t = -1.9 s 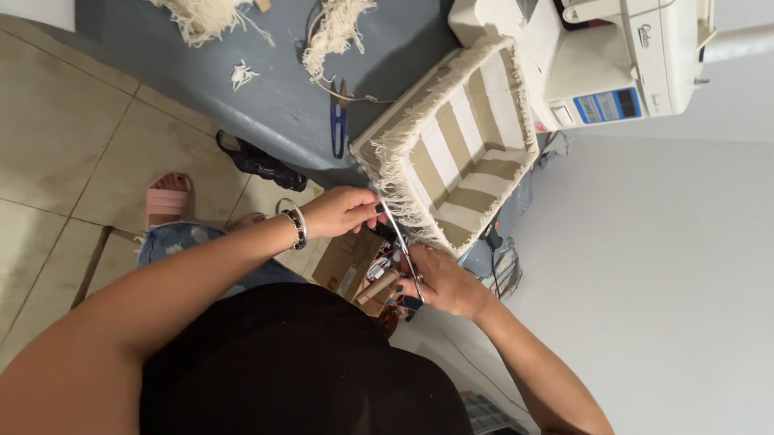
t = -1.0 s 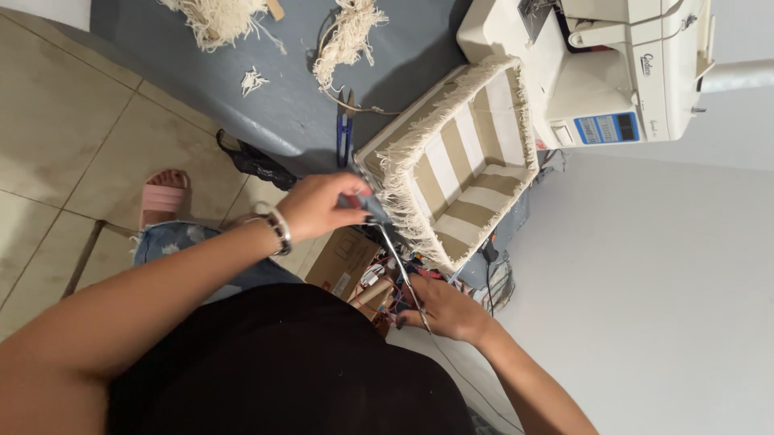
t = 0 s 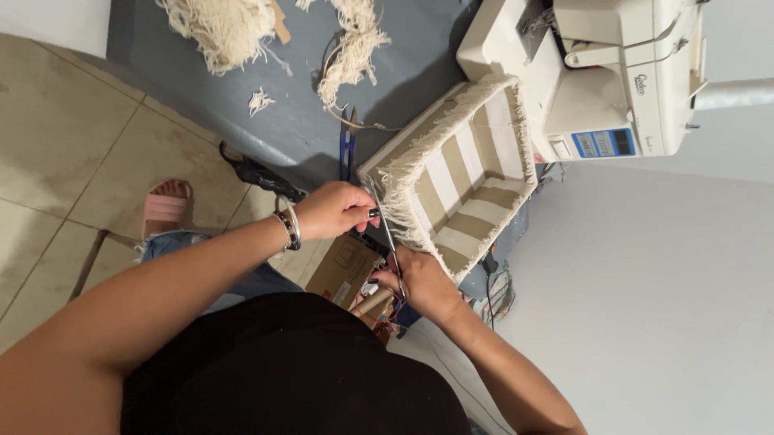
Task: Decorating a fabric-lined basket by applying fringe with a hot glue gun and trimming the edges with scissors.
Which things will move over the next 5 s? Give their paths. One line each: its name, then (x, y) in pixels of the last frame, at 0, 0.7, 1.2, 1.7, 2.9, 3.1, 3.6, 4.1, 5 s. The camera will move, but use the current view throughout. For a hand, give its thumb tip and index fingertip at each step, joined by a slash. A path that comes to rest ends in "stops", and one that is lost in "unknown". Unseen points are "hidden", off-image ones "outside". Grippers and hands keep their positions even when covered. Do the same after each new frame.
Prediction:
striped fabric basket with fringe: (457, 175) (457, 175) (457, 175) (457, 168) (435, 152) stops
silver metal scissors: (391, 242) (396, 302) (445, 311) (442, 240) (453, 252) stops
left hand: (370, 214)/(374, 223) (356, 233)/(365, 229) (397, 267)/(430, 252) (455, 277)/(452, 245) (380, 226)/(381, 222) (349, 232)/(350, 225) (377, 225)/(368, 230) (376, 231)/(376, 222) (430, 236)/(426, 241)
right hand: (372, 276)/(393, 269) (385, 341)/(392, 322) (432, 321)/(429, 322) (445, 269)/(445, 260) (409, 239)/(408, 237) (415, 253)/(408, 252) (401, 251)/(399, 241) (433, 246)/(431, 245) (429, 248)/(429, 242)

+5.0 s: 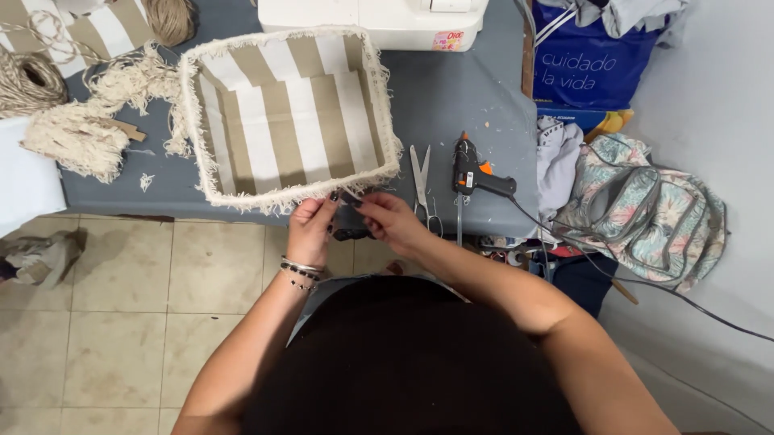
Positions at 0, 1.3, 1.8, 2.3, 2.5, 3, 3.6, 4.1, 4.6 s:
striped fabric basket with fringe: (290, 118) (290, 118) (290, 118) (290, 118) (290, 118) (290, 118) (290, 118) (281, 115) (297, 136)
silver metal scissors: (422, 193) (417, 196) (441, 230) (413, 211) (394, 206) (378, 203) (369, 221) (390, 233) (464, 208)
left hand: (336, 194)/(336, 202) (343, 221)/(343, 210) (351, 201)/(357, 209) (344, 208)/(350, 205) (350, 206)/(357, 204) (344, 209)/(351, 218) (351, 221)/(359, 234) (343, 210)/(324, 189) (317, 219)/(317, 224)
right hand: (358, 206)/(362, 201) (418, 235)/(424, 202) (466, 258)/(463, 242) (436, 249)/(439, 210) (415, 239)/(414, 205) (404, 227)/(410, 198) (397, 248)/(407, 215) (419, 259)/(421, 227) (461, 233)/(457, 230)

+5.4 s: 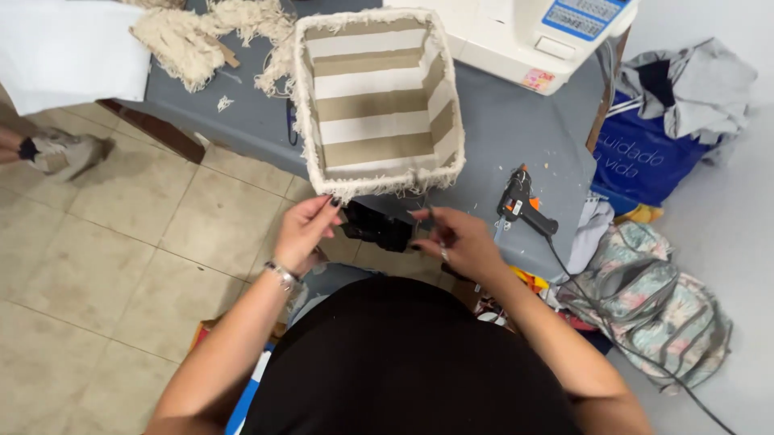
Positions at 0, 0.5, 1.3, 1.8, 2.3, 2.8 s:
striped fabric basket with fringe: (377, 103) (377, 103) (377, 103) (372, 102) (363, 80) (356, 78)
silver metal scissors: (435, 230) (319, 190) (443, 178) (487, 187) (520, 168) (520, 168)
left hand: (334, 205)/(333, 202) (323, 222)/(321, 213) (272, 279)/(264, 275) (377, 176)/(384, 180) (342, 87)/(354, 72) (347, 63)/(362, 47)
right hand: (414, 245)/(416, 215) (360, 219)/(366, 179) (451, 202)/(462, 194) (472, 205)/(475, 203) (437, 182)/(437, 175) (337, 147)/(325, 147)

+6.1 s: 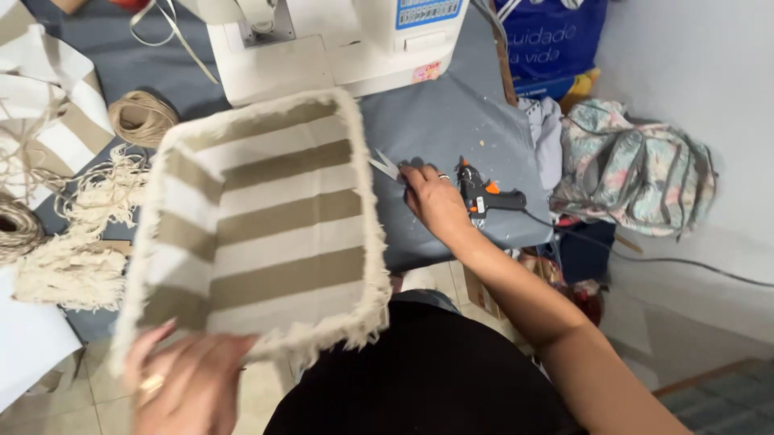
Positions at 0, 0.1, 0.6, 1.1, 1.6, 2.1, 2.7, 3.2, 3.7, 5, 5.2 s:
striped fabric basket with fringe: (254, 232) (292, 218) (316, 204) (321, 203) (317, 200) (313, 203) (299, 196) (316, 208) stops
silver metal scissors: (397, 174) (408, 164) (429, 184) stops
left hand: (231, 346)/(253, 342) (277, 337)/(297, 327) (318, 316)/(334, 288) (407, 299)/(387, 274) (400, 298)/(383, 272) (392, 294)/(382, 278) (301, 340)/(315, 320) (334, 310)/(324, 277) (332, 324)/(318, 309) (305, 288)/(307, 288) (303, 299)/(306, 296)
right hand: (410, 192)/(406, 168) (415, 182)/(414, 164) (413, 242)/(399, 232) (409, 259)/(403, 256) (401, 264)/(392, 255) (398, 264)/(393, 260) (443, 283)/(446, 279) (387, 295)/(390, 289) (386, 334)/(371, 322) (336, 284)/(337, 281) (350, 305)/(353, 297)

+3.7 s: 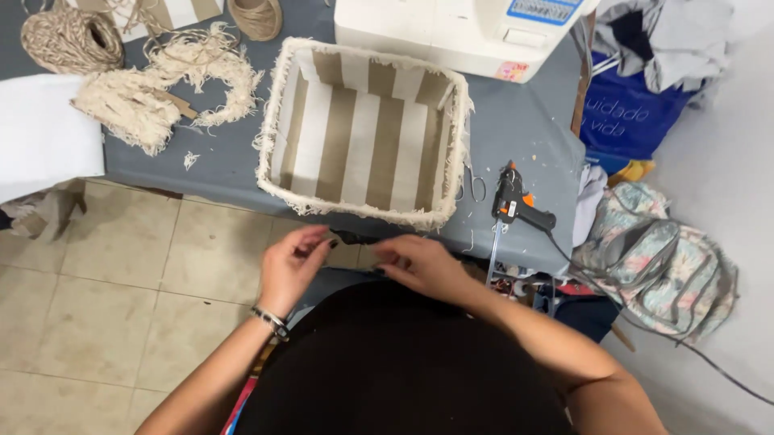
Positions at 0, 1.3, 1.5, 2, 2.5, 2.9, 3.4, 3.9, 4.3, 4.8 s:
striped fabric basket with fringe: (365, 133) (365, 133) (365, 133) (365, 133) (364, 128) (370, 144) (382, 152) (383, 154) (374, 144) (346, 134)
left hand: (333, 247)/(327, 228) (323, 205)/(323, 209) (314, 220)/(316, 220) (347, 250)/(351, 240) (369, 223)/(392, 199) (402, 222)/(404, 227) (384, 277)/(387, 267) (406, 237)/(423, 211) (345, 277)/(375, 279) (253, 219)/(254, 190)
right hand: (382, 269)/(374, 251) (353, 212)/(354, 212) (356, 239)/(360, 236) (374, 247)/(378, 244) (398, 248)/(403, 241) (408, 247)/(409, 243) (421, 236)/(415, 224) (439, 214)/(454, 198) (459, 248)/(468, 234) (376, 232)/(374, 194)

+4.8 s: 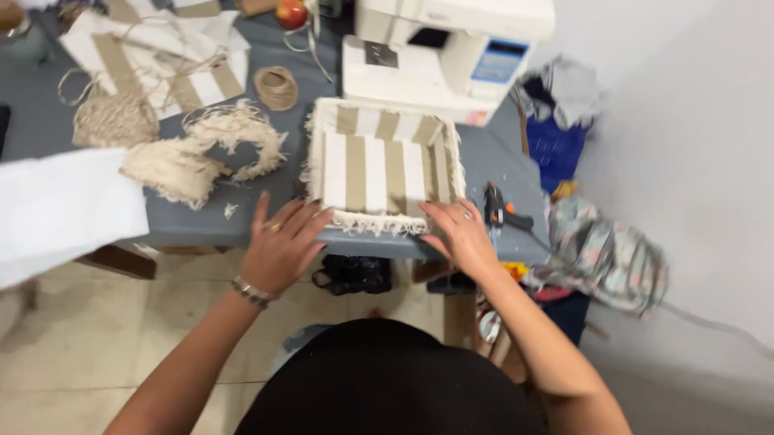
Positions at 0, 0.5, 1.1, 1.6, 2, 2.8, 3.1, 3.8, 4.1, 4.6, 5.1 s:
striped fabric basket with fringe: (385, 166) (381, 179) (393, 193) (393, 193) (396, 190) (388, 177) (374, 175) (404, 226) (392, 199) (395, 184) (390, 180)
left hand: (322, 241)/(332, 211) (255, 317)/(248, 293) (356, 255)/(361, 254) (340, 227)/(343, 226) (323, 229)/(330, 217) (317, 101)/(337, 130) (305, 170)/(302, 151) (269, 219)/(321, 220) (321, 232)/(346, 225) (394, 238)/(390, 231) (402, 245)/(398, 242)
right hand: (423, 237)/(420, 205) (398, 239)/(383, 231) (355, 226)/(352, 210) (373, 221)/(374, 215) (458, 176)/(471, 173) (449, 208)/(463, 220) (404, 234)/(407, 203) (457, 231)/(461, 234) (434, 159)/(433, 160) (406, 254)/(402, 230) (404, 276)/(407, 239)

